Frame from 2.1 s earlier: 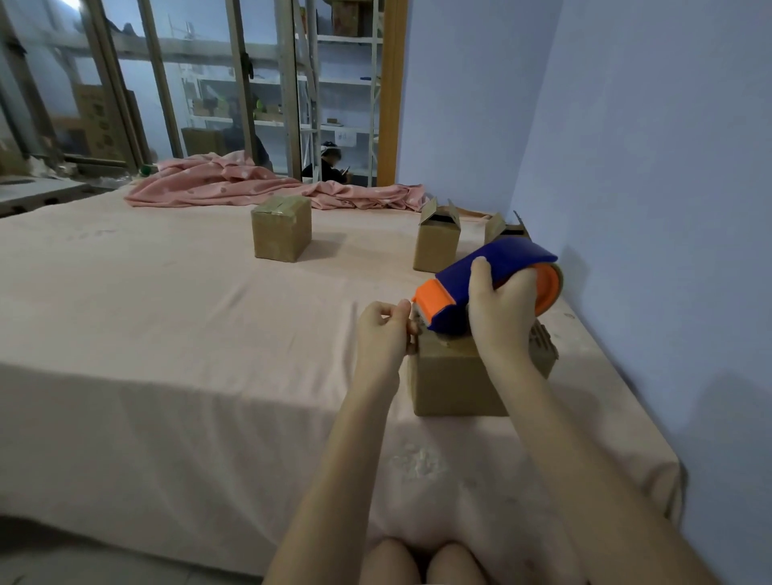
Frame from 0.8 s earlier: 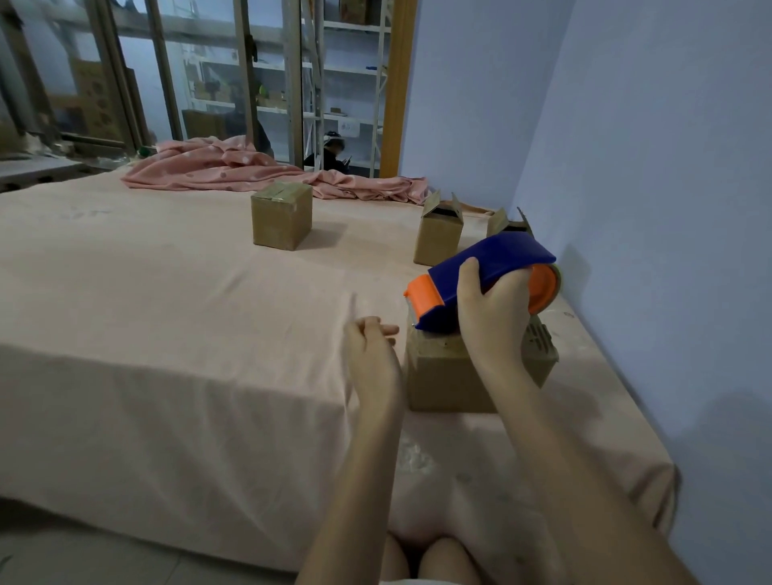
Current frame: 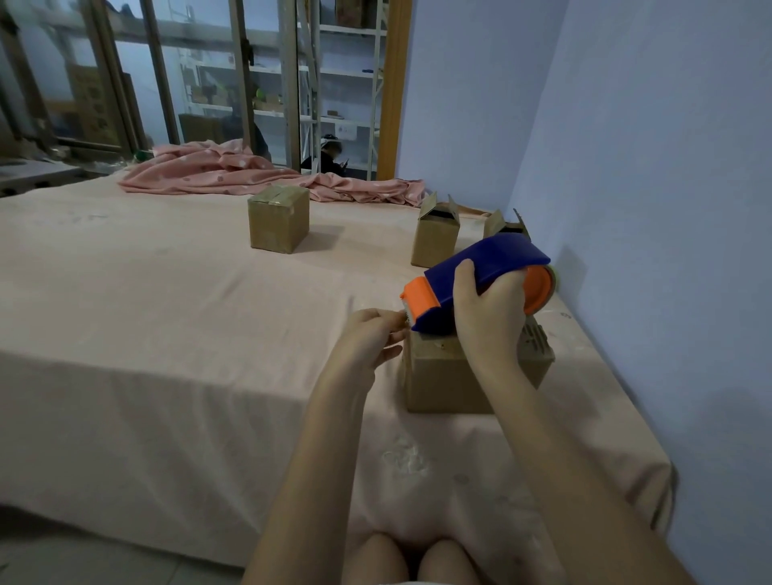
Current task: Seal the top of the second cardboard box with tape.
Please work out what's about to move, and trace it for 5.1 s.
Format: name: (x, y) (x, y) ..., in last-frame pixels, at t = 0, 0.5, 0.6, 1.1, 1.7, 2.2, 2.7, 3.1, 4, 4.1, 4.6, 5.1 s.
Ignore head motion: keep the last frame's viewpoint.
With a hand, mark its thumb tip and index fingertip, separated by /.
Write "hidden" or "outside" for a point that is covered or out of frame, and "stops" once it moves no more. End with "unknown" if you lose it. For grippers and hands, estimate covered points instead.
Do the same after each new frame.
blue and orange tape dispenser: (478, 279) (477, 281) (476, 280) (478, 280) (477, 276) (478, 278) (483, 275) (485, 277) (485, 271) (483, 268) (499, 266) (501, 271)
left hand: (401, 318)/(404, 320) (393, 311)/(393, 304) (391, 314)/(397, 309) (408, 326)/(410, 307) (461, 343)/(433, 308) (454, 340)/(431, 304) (450, 340)/(425, 295) (453, 340)/(429, 296) (446, 335)/(431, 323) (447, 335)/(429, 327) (447, 336)/(426, 326) (445, 337)/(423, 331)
right hand: (463, 261)/(486, 256) (464, 262)/(485, 259) (462, 262)/(483, 259) (465, 260)/(485, 256) (464, 254)/(479, 257) (464, 249)/(481, 255) (480, 249)/(484, 254) (484, 248)/(489, 256) (480, 245)/(487, 250) (475, 240)/(484, 244) (501, 238)/(510, 243) (505, 239)/(516, 244)

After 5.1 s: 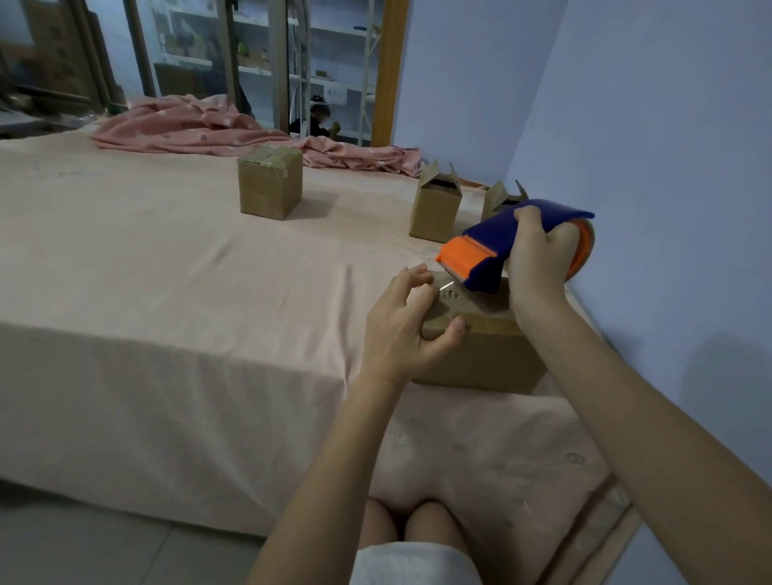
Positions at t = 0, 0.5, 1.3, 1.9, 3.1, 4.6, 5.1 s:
blue and orange tape dispenser: (516, 241) (543, 237) (531, 223) (550, 245) (681, 135) (637, 237) (605, 240)
brown cardboard box with printed top: (481, 335) (487, 331) (485, 339) (487, 336) (496, 330) (485, 328) (463, 319)
left hand: (456, 308)/(431, 302) (460, 308)/(435, 303) (504, 325)/(444, 247) (508, 341)/(445, 258) (514, 339)/(450, 247) (560, 335)/(516, 258) (528, 317)/(507, 259)
right hand: (524, 207)/(535, 213) (551, 205)/(561, 205) (477, 223)/(527, 198) (533, 221)/(559, 219) (633, 104)/(699, 76) (588, 222)/(637, 207) (566, 222)/(614, 211)

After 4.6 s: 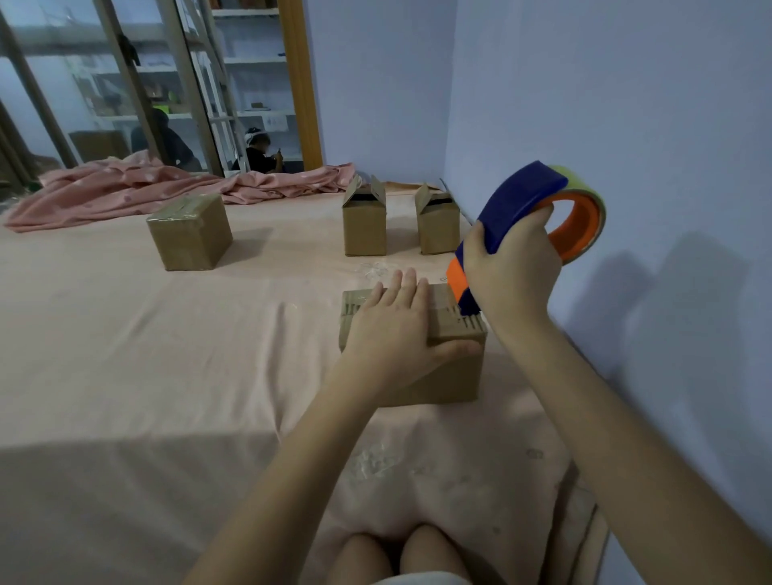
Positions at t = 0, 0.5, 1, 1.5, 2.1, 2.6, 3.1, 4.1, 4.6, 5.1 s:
blue and orange tape dispenser: (523, 227) (499, 234) (497, 237) (515, 238) (517, 282) (491, 302) (492, 279) (495, 255) (478, 230) (484, 289)
brown cardboard box with printed top: (413, 345) (387, 342) (384, 341) (387, 339) (386, 340) (369, 346) (355, 347) stops
left hand: (475, 341)/(425, 269) (442, 329)/(415, 272) (461, 338)/(416, 260) (461, 339)/(420, 260) (460, 339)/(422, 264) (456, 329)/(416, 267) (435, 340)/(405, 266) stops
right hand: (474, 221)/(517, 197) (458, 225)/(501, 204) (458, 224)/(506, 203) (497, 212)/(530, 205) (518, 258)/(519, 264) (496, 275)/(501, 286) (489, 255)/(494, 259) (474, 226)/(500, 224) (443, 221)/(470, 199) (488, 259)/(497, 263)

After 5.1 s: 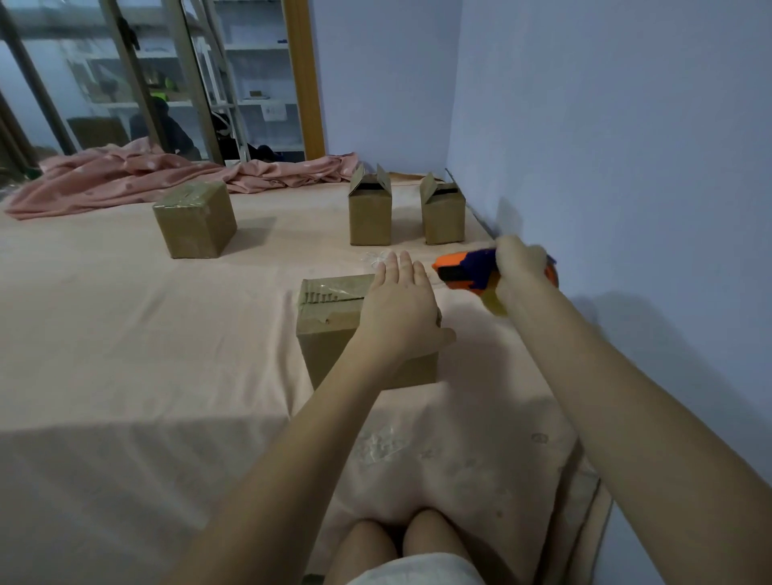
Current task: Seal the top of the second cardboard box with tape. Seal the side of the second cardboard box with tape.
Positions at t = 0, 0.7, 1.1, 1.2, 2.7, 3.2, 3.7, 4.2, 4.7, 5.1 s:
blue and orange tape dispenser: (495, 273) (523, 229) (497, 240) (499, 241) (490, 315) stops
brown cardboard box with printed top: (368, 332) (361, 331) (363, 330) (365, 332) (372, 333) (366, 333) (373, 337) (410, 318) (422, 310) (438, 305)
left hand: (450, 322)/(417, 251) (445, 321)/(408, 249) (449, 320)/(418, 242) (450, 323)/(425, 248) (314, 281)/(302, 255) (303, 297)/(339, 299) (323, 293)/(326, 284) (402, 324)/(391, 279) (410, 325)/(410, 283) (431, 323)/(383, 275)
right hand: (499, 243)/(507, 248) (485, 219)/(506, 208) (467, 223)/(481, 225) (467, 231)/(482, 229) (403, 287)/(406, 258) (404, 286)/(406, 260) (399, 371)/(407, 345) (433, 328)/(443, 285) (500, 337)/(524, 301) (486, 366)/(499, 327)

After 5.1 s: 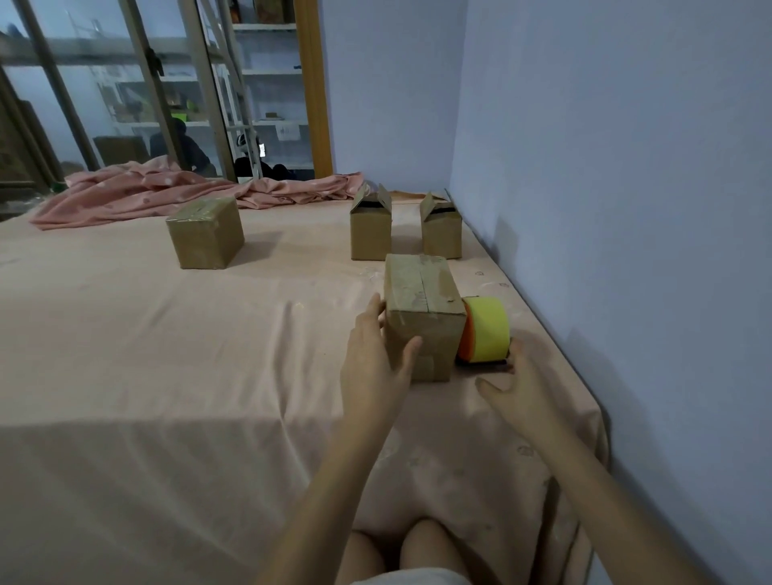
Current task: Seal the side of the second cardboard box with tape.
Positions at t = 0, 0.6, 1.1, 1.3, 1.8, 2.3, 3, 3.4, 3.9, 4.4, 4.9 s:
blue and orange tape dispenser: (484, 330) (529, 295) (526, 268) (523, 281) (510, 306) (528, 309) (529, 311) (515, 307) (529, 261) (544, 214) (535, 230)
brown cardboard box with printed top: (423, 317) (406, 318) (400, 313) stops
left hand: (417, 335)/(374, 289) (406, 339)/(356, 300) (468, 330)/(411, 279) (464, 322)/(444, 305) (451, 317)/(440, 310) (436, 322)/(467, 337) (426, 316)/(448, 342) unknown
right hand: (473, 379)/(486, 341) (507, 305)/(524, 285) (599, 223)/(585, 215) (616, 234)/(582, 232) (517, 267)/(535, 250) (564, 265)/(560, 256) (570, 282)/(572, 284) (568, 272)/(569, 280) unknown

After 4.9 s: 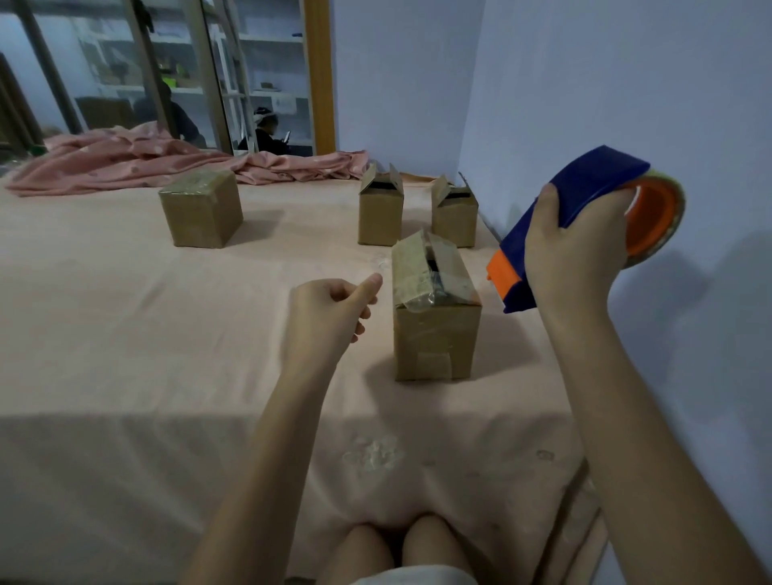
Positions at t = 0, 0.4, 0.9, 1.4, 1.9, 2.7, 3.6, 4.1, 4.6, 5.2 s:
blue and orange tape dispenser: (584, 223) (571, 245) (560, 259) (557, 255) (551, 252) (554, 256) (547, 265) (496, 296) (505, 319) (505, 319)
brown cardboard box with printed top: (434, 308) (434, 308) (434, 308) (434, 308) (430, 313) (427, 311) (426, 309) (423, 315) (424, 314) (408, 315)
left hand: (375, 269)/(374, 303) (376, 287)/(378, 320) (377, 300)/(388, 332) (386, 296)/(393, 339) (400, 295)/(387, 280) (476, 306)/(442, 269) (468, 327)/(438, 254) (456, 302)/(441, 267) (380, 298)/(400, 262) (376, 299)/(390, 277)
right hand: (553, 182)/(596, 171) (542, 205)/(579, 196) (531, 218)/(566, 213) (521, 215)/(551, 210) (508, 213)/(536, 209) (515, 216)/(543, 213) (535, 235)/(533, 241) (508, 333)/(492, 306) (533, 330)/(521, 316) (451, 300)/(439, 293)

